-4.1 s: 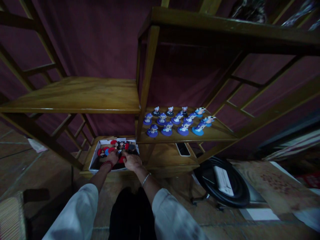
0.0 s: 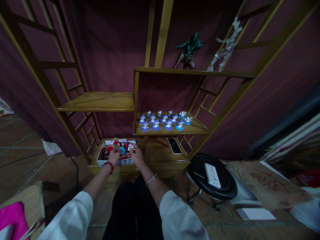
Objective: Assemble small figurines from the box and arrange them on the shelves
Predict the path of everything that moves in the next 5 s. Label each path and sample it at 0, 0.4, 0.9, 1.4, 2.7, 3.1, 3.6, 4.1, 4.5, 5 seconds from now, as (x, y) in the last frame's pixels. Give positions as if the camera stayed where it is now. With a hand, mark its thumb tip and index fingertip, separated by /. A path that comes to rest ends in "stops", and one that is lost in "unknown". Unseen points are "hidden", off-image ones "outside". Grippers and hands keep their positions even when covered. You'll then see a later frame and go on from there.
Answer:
small white cartoon figurine: (131, 147) (133, 149) (143, 154) (159, 164) (156, 161) (154, 162) (147, 166) (140, 169) stops
round blue figurine base: (122, 151) (125, 153) (134, 157) (150, 168) (149, 166) (146, 165) (141, 171) (135, 175) stops
left hand: (122, 150)/(122, 147) (125, 152)/(127, 148) (134, 158)/(137, 150) (151, 171)/(151, 161) (148, 168)/(149, 162) (146, 169)/(145, 159) (141, 173)/(140, 165) (135, 174)/(134, 171) stops
right hand: (130, 148)/(131, 143) (132, 151)/(132, 146) (144, 156)/(142, 151) (160, 168)/(158, 159) (157, 166)/(156, 157) (154, 167)/(154, 157) (148, 170)/(147, 161) (141, 174)/(141, 165) (140, 174)/(139, 165) (139, 175)/(139, 167)

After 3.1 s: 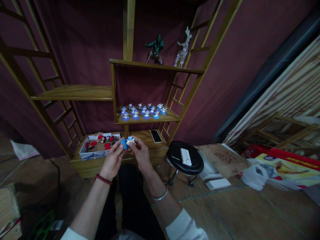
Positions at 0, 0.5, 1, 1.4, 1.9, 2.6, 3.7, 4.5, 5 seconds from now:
small white cartoon figurine: (130, 140) (126, 145) (121, 150) stops
round blue figurine base: (124, 143) (120, 149) (116, 155) stops
left hand: (124, 145)/(124, 139) (120, 150)/(119, 145) (116, 154)/(115, 152) (115, 155)/(114, 153) (115, 156)/(114, 152) (115, 157)/(113, 151) (113, 157)/(112, 150) stops
right hand: (130, 143)/(131, 137) (126, 148)/(126, 142) (121, 153)/(122, 147) (120, 153)/(120, 147) (119, 153)/(120, 149) (120, 153)/(122, 148) (120, 153)/(121, 147) stops

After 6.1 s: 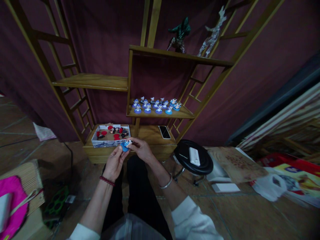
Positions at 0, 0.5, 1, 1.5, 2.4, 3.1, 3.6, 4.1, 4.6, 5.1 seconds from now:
small white cartoon figurine: (128, 143) (128, 143) (126, 143) (126, 143) (125, 146) (124, 146) (125, 145) (127, 146) (132, 147) (135, 146)
round blue figurine base: (125, 147) (125, 148) (124, 148) (125, 148) (125, 152) (124, 152) (125, 151) (127, 151) (133, 152) (135, 152)
left hand: (122, 147)/(124, 145) (120, 146)/(124, 145) (120, 146)/(126, 146) (120, 146)/(126, 147) (120, 149)/(125, 148) (120, 149)/(124, 147) (122, 149)/(124, 147) (125, 151)/(126, 147) (130, 152)/(130, 146) (132, 152)/(133, 148)
right hand: (128, 146)/(126, 140) (128, 145)/(125, 139) (126, 145)/(124, 140) (127, 145)/(124, 140) (126, 149)/(122, 144) (124, 149)/(120, 145) (125, 148)/(121, 143) (128, 149)/(125, 143) (134, 150)/(130, 143) (136, 150)/(132, 141)

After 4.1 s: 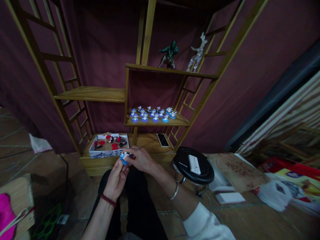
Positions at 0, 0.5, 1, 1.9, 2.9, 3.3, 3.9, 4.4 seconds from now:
small white cartoon figurine: (125, 155) (130, 156) stops
round blue figurine base: (125, 161) (130, 162) stops
left hand: (123, 161)/(124, 157) (128, 162)/(128, 156) (130, 162)/(130, 158) (128, 162)/(128, 155) (132, 162)/(132, 156) (130, 163)/(130, 157) stops
right hand: (126, 159)/(122, 153) (131, 160)/(128, 153) (134, 159)/(130, 150) (130, 158)/(127, 152) (133, 158)/(129, 151) (132, 159)/(127, 153) (132, 159)/(128, 152) (133, 159)/(128, 151)

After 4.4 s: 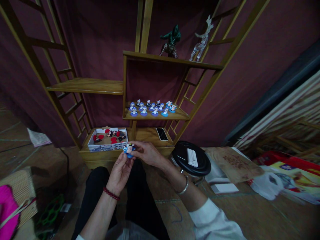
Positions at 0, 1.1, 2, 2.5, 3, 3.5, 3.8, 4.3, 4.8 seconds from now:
small white cartoon figurine: (130, 149) (130, 149) (139, 139) (146, 135) (151, 133) (153, 131) (156, 131) (161, 130) (171, 127)
round blue figurine base: (130, 155) (131, 155) (140, 144) (146, 140) (151, 138) (154, 135) (156, 134) (161, 134) (171, 131)
left hand: (127, 155)/(128, 150) (128, 155)/(128, 150) (137, 145)/(135, 142) (144, 140)/(143, 137) (149, 139)/(148, 135) (151, 136)/(149, 133) (154, 135)/(152, 133) (158, 135)/(157, 134) (169, 133)/(168, 131)
right hand: (131, 153)/(126, 144) (131, 152)/(127, 143) (140, 148)/(140, 135) (147, 139)/(145, 136) (152, 135)/(149, 134) (153, 137)/(152, 131) (155, 137)/(154, 132) (160, 137)/(160, 131) (171, 134)/(170, 128)

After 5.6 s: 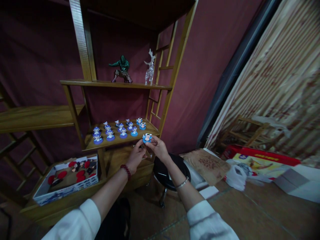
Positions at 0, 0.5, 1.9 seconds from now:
small white cartoon figurine: (147, 137) (150, 131) (145, 129)
round blue figurine base: (147, 141) (149, 134) (145, 132)
right hand: (146, 143)/(148, 137) (148, 135)/(150, 130) (145, 135)/(145, 130)

